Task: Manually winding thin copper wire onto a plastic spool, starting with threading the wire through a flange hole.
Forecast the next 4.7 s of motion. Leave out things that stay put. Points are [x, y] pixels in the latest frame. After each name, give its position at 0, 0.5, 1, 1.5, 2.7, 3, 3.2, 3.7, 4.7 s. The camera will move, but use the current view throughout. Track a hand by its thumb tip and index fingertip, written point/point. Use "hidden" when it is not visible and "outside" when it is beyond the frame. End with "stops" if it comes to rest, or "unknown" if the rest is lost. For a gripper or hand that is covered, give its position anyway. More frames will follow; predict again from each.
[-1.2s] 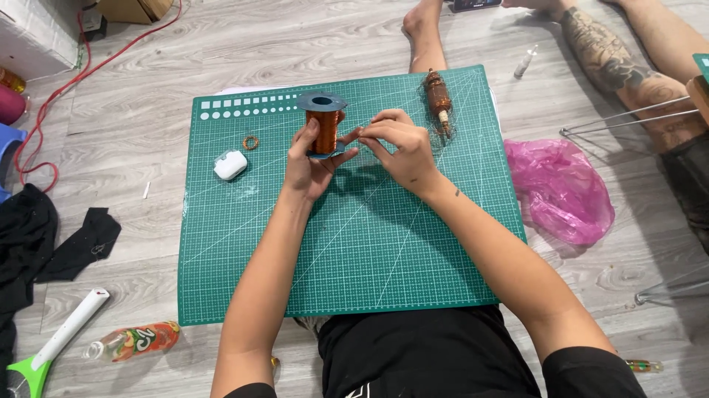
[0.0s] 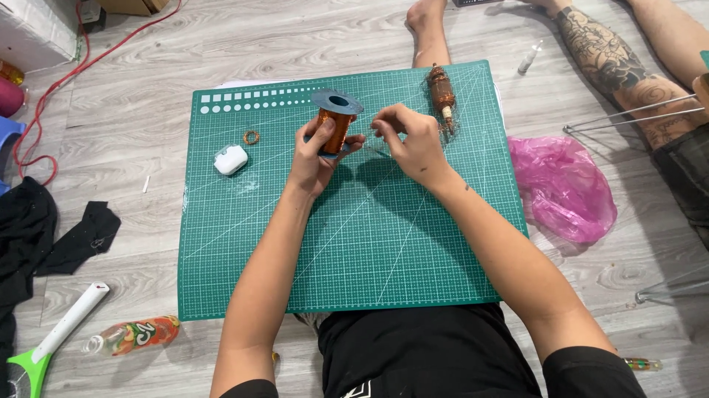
blue spool of copper wire: [333, 125] [331, 124] [326, 122] [327, 122] [299, 109] [289, 107] [289, 106] [293, 109] [295, 108]
thin copper wire strand: [371, 137] [371, 143] [370, 148] [373, 146] [373, 148] [374, 150] [371, 151] [368, 156] [368, 156]
left hand: [329, 120]/[342, 114] [328, 119]/[341, 113] [320, 114]/[335, 110] [324, 118]/[336, 113] [309, 107]/[305, 97] [301, 103]/[293, 92] [302, 102]/[294, 92] [307, 106]/[296, 94] [310, 106]/[299, 94]
right hand: [377, 119]/[375, 121] [382, 130]/[373, 127] [380, 145]/[371, 133] [379, 130]/[377, 142] [377, 146]/[395, 167] [377, 152]/[394, 175] [377, 151]/[398, 170] [372, 157]/[390, 171] [372, 157]/[390, 171]

